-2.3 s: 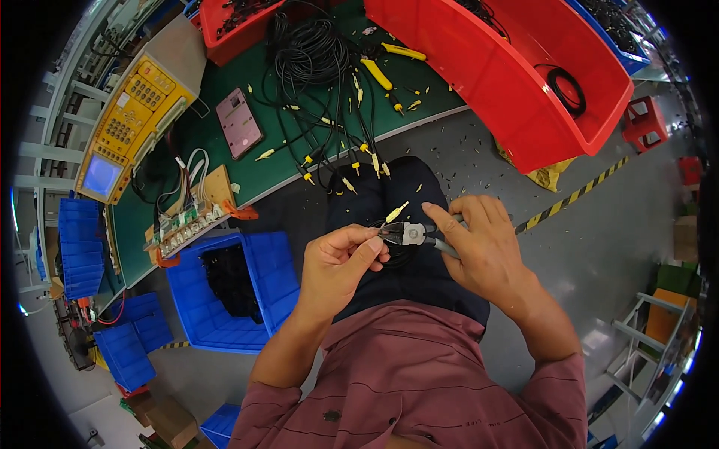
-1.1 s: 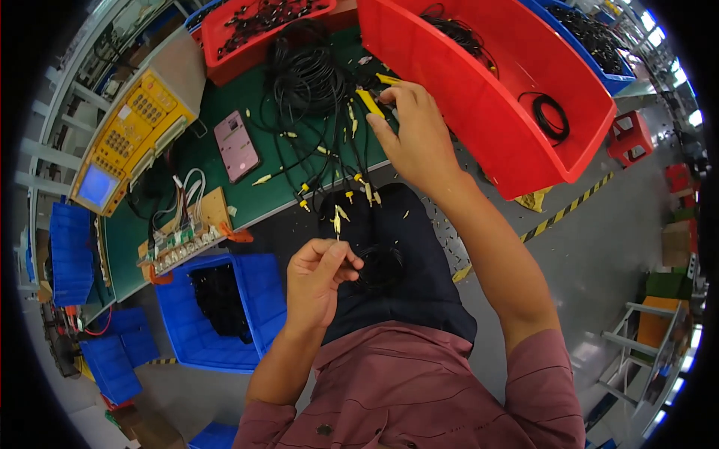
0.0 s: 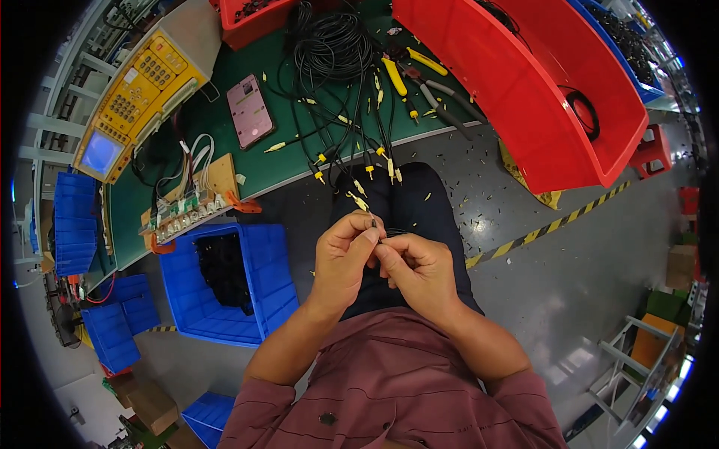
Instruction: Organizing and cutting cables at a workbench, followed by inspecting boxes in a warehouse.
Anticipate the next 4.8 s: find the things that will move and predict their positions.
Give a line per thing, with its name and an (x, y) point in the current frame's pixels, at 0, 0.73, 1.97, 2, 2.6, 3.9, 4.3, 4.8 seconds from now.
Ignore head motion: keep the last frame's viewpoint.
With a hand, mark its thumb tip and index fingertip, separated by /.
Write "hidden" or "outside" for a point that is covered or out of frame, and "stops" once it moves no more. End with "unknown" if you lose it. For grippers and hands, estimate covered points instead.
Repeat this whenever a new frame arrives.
grey-handled cutting pliers: (436, 92) (436, 92) (431, 219) (430, 220) (430, 226) (430, 229) (428, 233) (429, 235)
coiled black cable with plug ends: (382, 241) (391, 246) (393, 240) (394, 240) (395, 247) (397, 249) stops
left hand: (371, 231)/(379, 236) (355, 221)/(367, 222) (378, 228)/(386, 217) (378, 229)/(386, 217) (379, 239)/(385, 226) (380, 241)/(383, 228) (380, 244)/(383, 236) (379, 245)/(383, 234)
right hand: (381, 251)/(376, 252) (431, 167)/(433, 155) (468, 232)/(442, 191) (468, 233)/(441, 191) (465, 243)/(434, 197) (464, 238)/(434, 196) (458, 245)/(431, 202) (463, 243)/(435, 208)

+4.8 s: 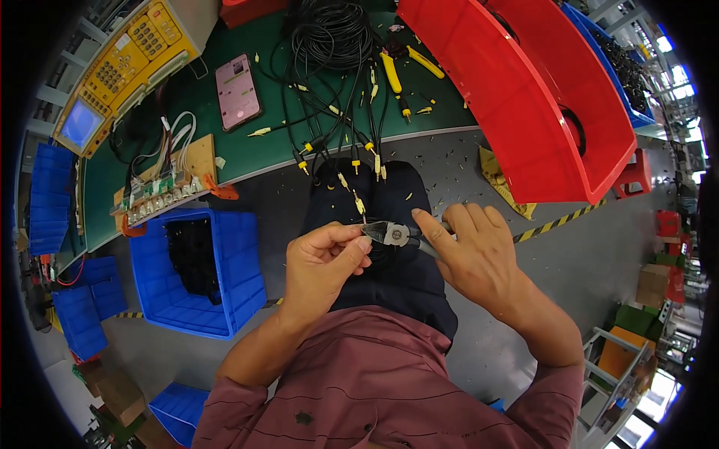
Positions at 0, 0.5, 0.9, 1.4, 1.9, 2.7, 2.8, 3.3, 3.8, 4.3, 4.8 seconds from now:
grey-handled cutting pliers: (416, 237) (419, 233) (418, 236) (418, 231) (417, 236) (417, 234) (418, 236) (452, 191) (435, 91) stops
coiled black cable with plug ends: (380, 253) (380, 251) (381, 253) (380, 250) (381, 253) (379, 252) (380, 254) (374, 245) (356, 239) (329, 247) (343, 247)
left hand: (364, 243)/(368, 232) (364, 243)/(367, 229) (365, 243)/(367, 230) (359, 237)/(365, 224) (361, 243)/(367, 231) (363, 242)/(364, 228) (363, 244)/(365, 229) (355, 229)/(363, 219) (305, 191)/(322, 195) (308, 221)/(319, 220) (222, 180)/(236, 165)
right hand: (447, 246)/(424, 210) (446, 245)/(425, 202) (447, 249)/(424, 212) (443, 250)/(423, 203) (444, 263)/(419, 211) (445, 258)/(422, 208) (448, 259)/(421, 211) (448, 213)/(446, 165) (368, 174)/(367, 150) (339, 255)/(339, 262) (359, 266)/(350, 212)

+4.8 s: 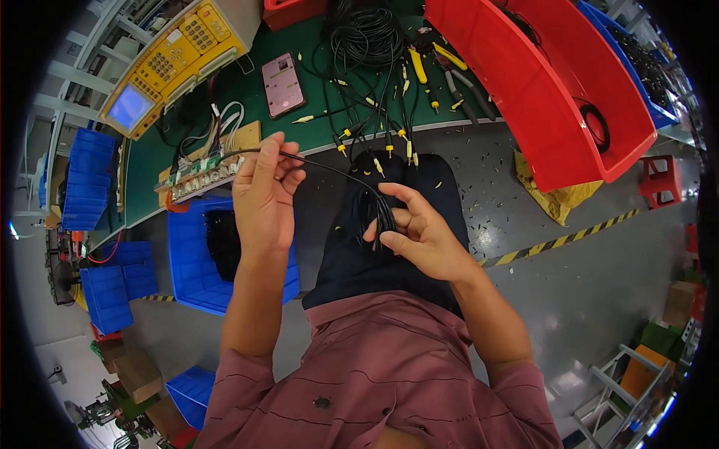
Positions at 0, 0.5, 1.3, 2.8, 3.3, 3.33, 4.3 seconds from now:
coiled black cable with plug ends: (373, 216) (389, 225) (393, 246) (339, 267) (348, 290) (349, 289) (353, 306)
left hand: (269, 149)/(282, 138) (369, 200)/(377, 193) (304, 177)/(316, 174) (292, 220)/(304, 216) (305, 226)/(316, 222) stops
right hand: (387, 236)/(381, 188) (419, 238)/(405, 201) (411, 235)/(403, 217) (323, 230)/(320, 232) (313, 236)/(311, 248) (314, 235)/(311, 247) (324, 247)/(323, 256)

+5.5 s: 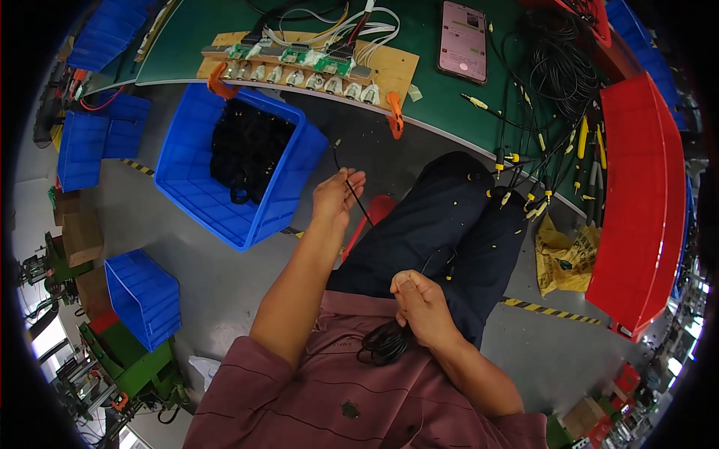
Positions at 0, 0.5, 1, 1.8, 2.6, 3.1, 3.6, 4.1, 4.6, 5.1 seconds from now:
coiled black cable with plug ends: (388, 339) (388, 348) (400, 306) (432, 332) (430, 329) (434, 331) (438, 332) (438, 336) (435, 334) (356, 303)
left hand: (344, 169)/(352, 171) (333, 165)/(341, 167) (360, 190)/(373, 197) (454, 286)/(449, 290) (455, 281)/(450, 281) (457, 284)/(456, 281) (461, 288)/(463, 282) (460, 286)/(458, 279) (460, 279)/(455, 278) (278, 144)/(293, 147)
right hand: (400, 276)/(394, 292) (401, 292)/(394, 307) (434, 313)/(433, 293) (495, 295)/(504, 286) (488, 296)/(494, 284) (498, 294)/(499, 287) (502, 291)/(501, 286) (501, 289)/(505, 282) (500, 280)/(505, 274) (356, 316)/(351, 319)

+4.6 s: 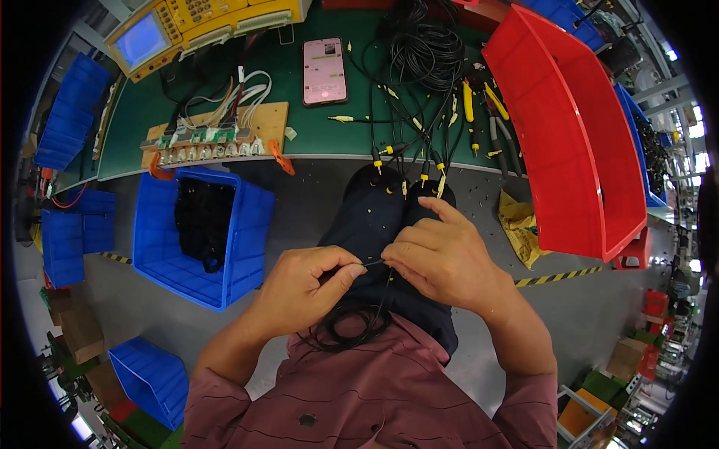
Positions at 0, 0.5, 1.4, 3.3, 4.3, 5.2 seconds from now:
coiled black cable with plug ends: (348, 323) (295, 318) (323, 276) (331, 359) (333, 348) (308, 175)
left hand: (354, 269)/(354, 270) (202, 207)/(211, 206) (308, 237)/(322, 238) (203, 249)/(216, 247) (165, 195)/(177, 190) (171, 73)/(171, 81)
right hand: (399, 260)/(395, 251) (301, 331)/(302, 336) (324, 251)/(321, 265) (351, 343)/(353, 359) (377, 341)/(378, 353) (361, 216)/(360, 245)

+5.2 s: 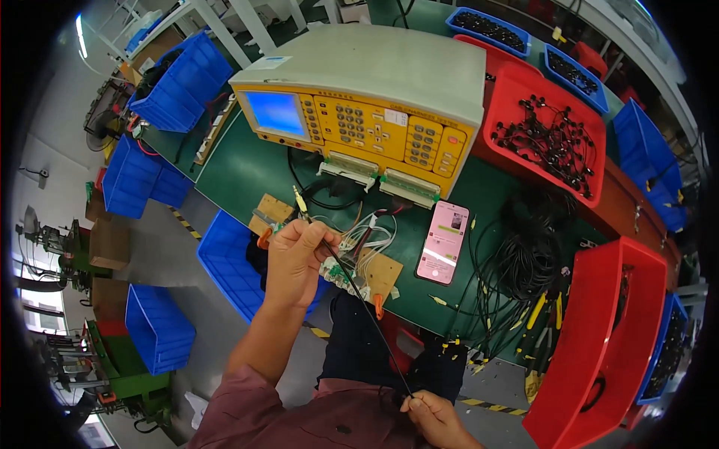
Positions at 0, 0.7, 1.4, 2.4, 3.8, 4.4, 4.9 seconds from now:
coiled black cable with plug ends: (399, 395) (168, 396) (167, 397) (125, 335) (79, 211) (94, 150) (107, 116)
smartphone with pink screen: (443, 241) (443, 241) (444, 236) (207, 318) (67, 214) (80, 162) (100, 116)
left hand: (316, 225)/(316, 238) (154, 388)/(167, 394) (159, 396)/(160, 399) (122, 333)/(128, 332) (67, 218)/(75, 213) (79, 165)/(85, 161) (100, 117)/(104, 114)
right hand: (414, 401)/(405, 411) (155, 412)/(166, 419) (426, 256)/(467, 256) (216, 319)/(227, 319) (79, 209)/(80, 210) (84, 167)/(87, 170) (107, 115)/(108, 118)

